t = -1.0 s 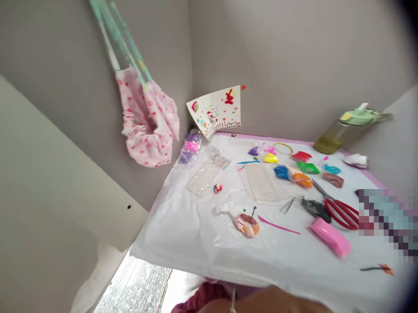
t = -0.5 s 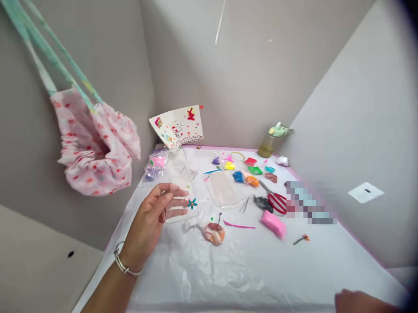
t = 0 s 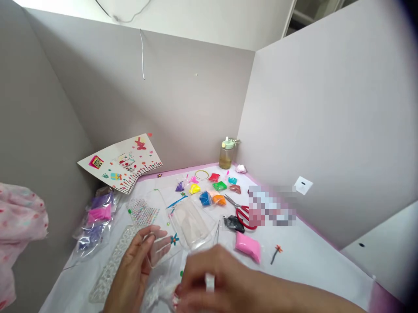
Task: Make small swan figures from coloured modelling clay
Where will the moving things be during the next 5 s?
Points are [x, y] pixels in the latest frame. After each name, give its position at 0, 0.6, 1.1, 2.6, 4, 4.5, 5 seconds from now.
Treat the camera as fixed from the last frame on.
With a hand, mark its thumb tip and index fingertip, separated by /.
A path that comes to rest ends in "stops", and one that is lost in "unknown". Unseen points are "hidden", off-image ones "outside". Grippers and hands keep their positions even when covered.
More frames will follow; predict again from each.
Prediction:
clear phone case: [153, 228] [164, 243] [174, 248] [182, 252] hidden [147, 237] [144, 232]
left hand: [155, 233]/[156, 228] [166, 242]/[168, 242] [178, 249]/[180, 243] [165, 265]/[187, 241] unknown
right hand: [180, 278]/[185, 269] [188, 233]/[190, 238] [187, 245]/[186, 248] [194, 232]/[198, 237] unknown

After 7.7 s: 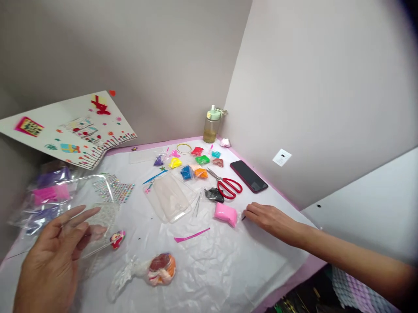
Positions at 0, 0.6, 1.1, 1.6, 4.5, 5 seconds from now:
clear phone case: hidden [76, 221] [59, 217] [73, 213] [68, 233] [96, 217]
orange clay flower with dark stem: [245, 217] [140, 187] hidden hidden hidden hidden
right hand: [256, 215]/[248, 221] [149, 186]/[143, 188] [151, 181]/[150, 186] [146, 195]/[149, 195] [193, 202]/[188, 209] unknown

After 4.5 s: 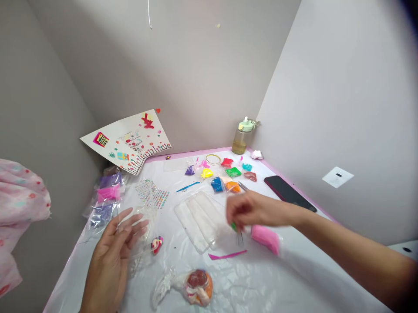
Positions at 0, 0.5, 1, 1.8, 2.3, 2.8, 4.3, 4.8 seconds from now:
clear phone case: [138, 237] [164, 228] [193, 215] stops
plastic bag of mixed-colour clay: [197, 287] [197, 287] [196, 287] [122, 271] [86, 263] stops
small multicoloured clay ball: [157, 245] [157, 245] [157, 244] [134, 259] [123, 267] hidden [165, 248] hidden
stack of clear phone cases in plastic: [200, 219] [200, 219] [200, 219] [200, 219] [200, 219] [206, 217] [211, 223] [222, 214]
bag of black clay: [248, 213] [248, 213] [248, 213] [248, 213] [248, 213] [248, 213] [257, 200] [259, 199]
bag of pink clay: [266, 238] [266, 238] [266, 238] [266, 238] [266, 238] hidden [268, 217] [267, 216]
left hand: [134, 221]/[132, 210] [146, 220]/[141, 207] [165, 245]/[163, 238] unknown

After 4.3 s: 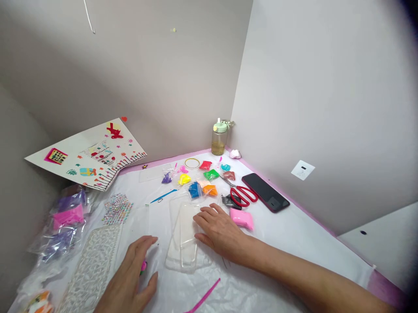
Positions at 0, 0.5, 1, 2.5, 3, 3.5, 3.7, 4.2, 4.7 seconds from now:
pink sculpting tool: [204, 296] [204, 296] [204, 296] [204, 296] [203, 299] [155, 226] [151, 226] stops
stack of clear phone cases in plastic: [185, 233] [189, 224] [189, 224] hidden [81, 261] stops
metal tweezers: [226, 263] [226, 263] [226, 263] [226, 263] [220, 251] [216, 239] [213, 234] stops
right hand: [197, 235]/[196, 225] outside/[166, 285] [208, 215]/[210, 217] [202, 224]/[200, 221] [212, 228]/[206, 232] [205, 217]/[210, 221] [185, 187]/[183, 192] [140, 174]/[140, 169] [144, 168]/[146, 168]

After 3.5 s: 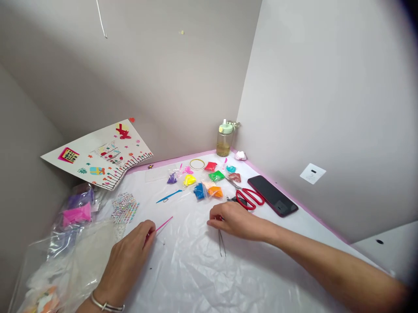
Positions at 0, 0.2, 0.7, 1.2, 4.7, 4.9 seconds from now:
plastic bag of mixed-colour clay: [43, 298] [43, 298] [43, 298] [43, 298] hidden [179, 249]
small multicoloured clay ball: hidden hidden hidden hidden [171, 277] [184, 263]
left hand: [151, 232]/[153, 235] [155, 236]/[158, 222] [161, 247]/[173, 239] [157, 242]/[163, 229] unknown
right hand: [210, 219]/[215, 224] [190, 188]/[188, 194] [146, 174]/[146, 169] [151, 168]/[152, 169] [136, 269]/[131, 283] [185, 230]/[190, 238]

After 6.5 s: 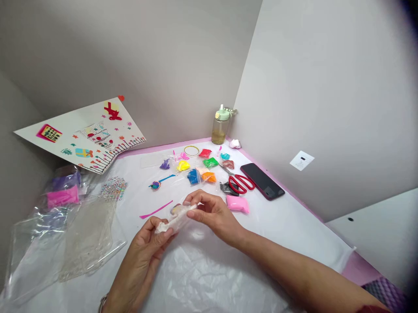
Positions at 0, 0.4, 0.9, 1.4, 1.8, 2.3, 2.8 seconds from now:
plastic bag of mixed-colour clay: [178, 217] [180, 236] [173, 239] [173, 215] [174, 230] [175, 240] [189, 236]
left hand: [173, 225]/[164, 227] [156, 218]/[150, 233] [140, 220]/[138, 247] [164, 234]/[164, 222] [165, 236]/[158, 238] [162, 221]/[158, 227] [182, 232]/[185, 238]
right hand: [187, 213]/[193, 213] [186, 212]/[192, 215] [189, 228]/[189, 230] [193, 232]/[203, 236] [186, 229]/[192, 233] [188, 213]/[191, 218] [200, 197]/[204, 203]

